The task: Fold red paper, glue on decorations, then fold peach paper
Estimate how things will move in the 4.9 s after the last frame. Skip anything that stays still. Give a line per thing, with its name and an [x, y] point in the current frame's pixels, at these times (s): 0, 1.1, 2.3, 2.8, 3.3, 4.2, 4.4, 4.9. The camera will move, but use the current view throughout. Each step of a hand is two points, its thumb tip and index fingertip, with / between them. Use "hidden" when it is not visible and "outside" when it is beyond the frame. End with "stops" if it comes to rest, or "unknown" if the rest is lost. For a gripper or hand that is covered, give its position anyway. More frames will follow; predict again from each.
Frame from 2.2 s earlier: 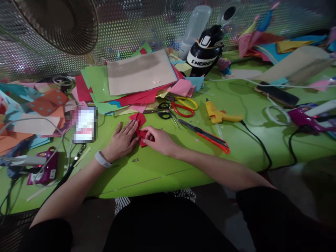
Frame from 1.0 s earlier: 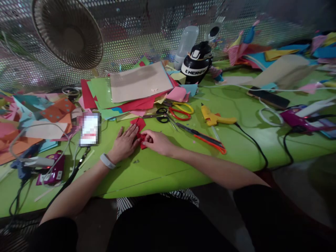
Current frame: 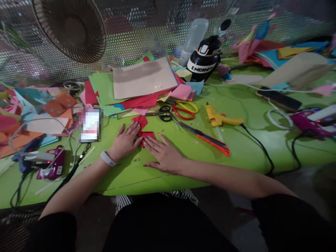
left hand: [143, 138]/[141, 125] [143, 138]/[142, 125] [143, 139]/[142, 126] [151, 161]/[149, 141] [149, 162]/[148, 143] [144, 149]/[143, 144] [145, 142]/[144, 142] [145, 146]/[144, 143]
right hand: [144, 166]/[142, 143] [144, 169]/[142, 144] [147, 168]/[146, 146] [146, 166]/[147, 146] [147, 164]/[147, 146] [146, 143]/[149, 143] [147, 139]/[150, 140] [147, 142]/[149, 144]

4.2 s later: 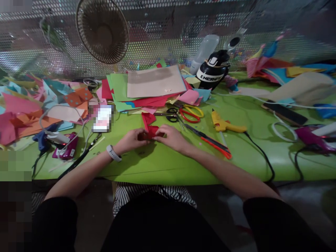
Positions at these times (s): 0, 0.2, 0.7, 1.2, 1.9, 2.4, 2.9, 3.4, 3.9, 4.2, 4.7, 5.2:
red folded paper glasses: [150, 125] [150, 122] [154, 122] [149, 125] [151, 124] [149, 126] [151, 124] [151, 127] [152, 132] [155, 124] stops
left hand: [150, 142]/[150, 138] [152, 135]/[151, 135] [152, 138]/[150, 136] [151, 140]/[147, 137] [150, 143]/[147, 139] [150, 142]/[146, 137] [149, 142]/[148, 138] [140, 130]/[139, 141] [137, 121]/[138, 135] [133, 119]/[142, 122] [139, 122]/[138, 131] [140, 122]/[141, 131]
right hand: [152, 138]/[155, 138] [153, 133]/[156, 135] [154, 135]/[155, 138] [155, 136]/[157, 139] [154, 140]/[156, 141] [155, 139]/[156, 140] [153, 140]/[157, 141] [183, 116]/[181, 117] [163, 124]/[162, 125] [170, 118]/[167, 119] [167, 119]/[165, 121] [166, 122]/[165, 122]

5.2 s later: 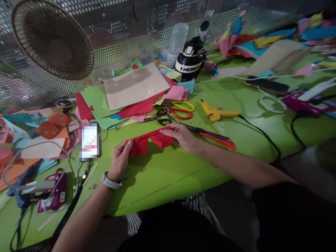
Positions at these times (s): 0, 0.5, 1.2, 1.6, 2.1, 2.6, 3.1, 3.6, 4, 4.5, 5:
red folded paper glasses: [150, 140] [151, 142] [151, 146] [150, 154] [152, 157] [150, 143] [138, 153] [133, 134] [135, 145] [135, 130] [136, 131]
left hand: [133, 141]/[136, 149] [138, 144]/[139, 148] [138, 147]/[138, 150] [146, 155]/[146, 153] [141, 153]/[148, 155] [137, 145]/[136, 141] [137, 148]/[140, 140] [117, 137]/[133, 133] [136, 144]/[135, 139] [111, 128]/[120, 126] [121, 138]/[121, 128]
right hand: [161, 133]/[160, 132] [159, 136]/[160, 137] [159, 142]/[159, 142] [153, 153]/[152, 152] [153, 154]/[158, 158] [156, 135]/[152, 141] [145, 143]/[143, 143] [143, 133]/[147, 135] [148, 134]/[142, 114] [155, 128]/[150, 124] [155, 128]/[150, 125]

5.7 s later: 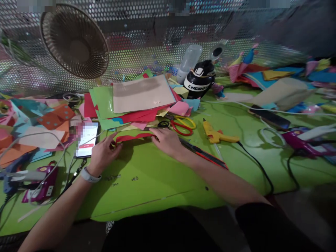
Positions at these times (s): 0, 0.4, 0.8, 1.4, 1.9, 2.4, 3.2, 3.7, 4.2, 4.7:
red folded paper glasses: [134, 137] [131, 136] [132, 138] [133, 136] [140, 136] [133, 141] [131, 140] [131, 131] [130, 131] [131, 124]
left hand: [120, 144]/[117, 134] [116, 143]/[118, 136] [117, 143]/[118, 142] [117, 143]/[115, 146] [124, 151]/[129, 144] [125, 145]/[124, 145] [108, 138]/[113, 132] [117, 141]/[115, 130] [112, 139]/[114, 136] [109, 138]/[107, 134]
right hand: [154, 135]/[148, 130] [153, 134]/[146, 130] [152, 135]/[147, 132] [144, 145]/[142, 136] [145, 138]/[146, 139] [139, 148]/[138, 152] [145, 140]/[145, 133] [147, 136]/[144, 123] [151, 135]/[148, 136] [150, 139]/[147, 139]

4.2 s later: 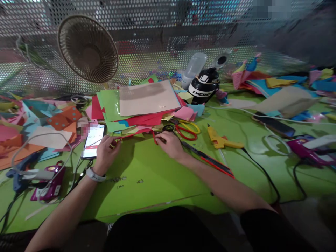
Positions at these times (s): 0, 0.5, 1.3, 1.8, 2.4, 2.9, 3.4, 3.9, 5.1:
red folded paper glasses: [136, 133] [139, 127] [131, 161] [134, 141] [136, 143] [135, 141] [134, 140] stops
metal tweezers: [180, 141] [180, 141] [180, 141] [180, 141] [180, 141] [180, 141] [180, 141] [180, 141] [182, 155]
left hand: [119, 141]/[121, 138] [117, 140]/[115, 136] [126, 146]/[124, 138] [122, 141]/[121, 134] [124, 146]/[123, 140] [120, 140]/[119, 135] [115, 136]/[114, 133] [117, 136]/[115, 132] [121, 140]/[120, 137]
right hand: [156, 138]/[154, 139] [157, 142]/[154, 142] [142, 147]/[144, 150] [153, 145]/[152, 142] [152, 140]/[150, 134] [156, 141]/[152, 135] [197, 127]/[193, 126] [215, 135]/[212, 135] [180, 156]/[185, 154]

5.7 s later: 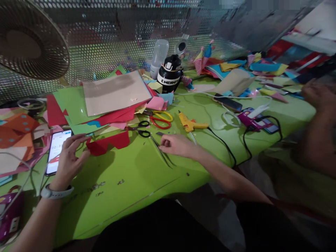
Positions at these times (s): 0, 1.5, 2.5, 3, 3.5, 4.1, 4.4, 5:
red folded paper glasses: [109, 143] [117, 155] [122, 150] [113, 151] [117, 148] [118, 153] stops
yellow hot glue gun: [188, 122] [179, 120] [163, 122] [175, 112] [155, 131] [125, 160] stops
left hand: [89, 147]/[91, 139] [103, 166]/[102, 156] [131, 131]/[135, 129] [101, 144]/[102, 136] [103, 158]/[100, 159] [108, 169]/[105, 164] [108, 170]/[106, 166] [109, 171]/[107, 166]
right hand: [162, 147]/[163, 147] [170, 132]/[176, 127] [162, 129]/[163, 123] [169, 122]/[173, 118] unknown

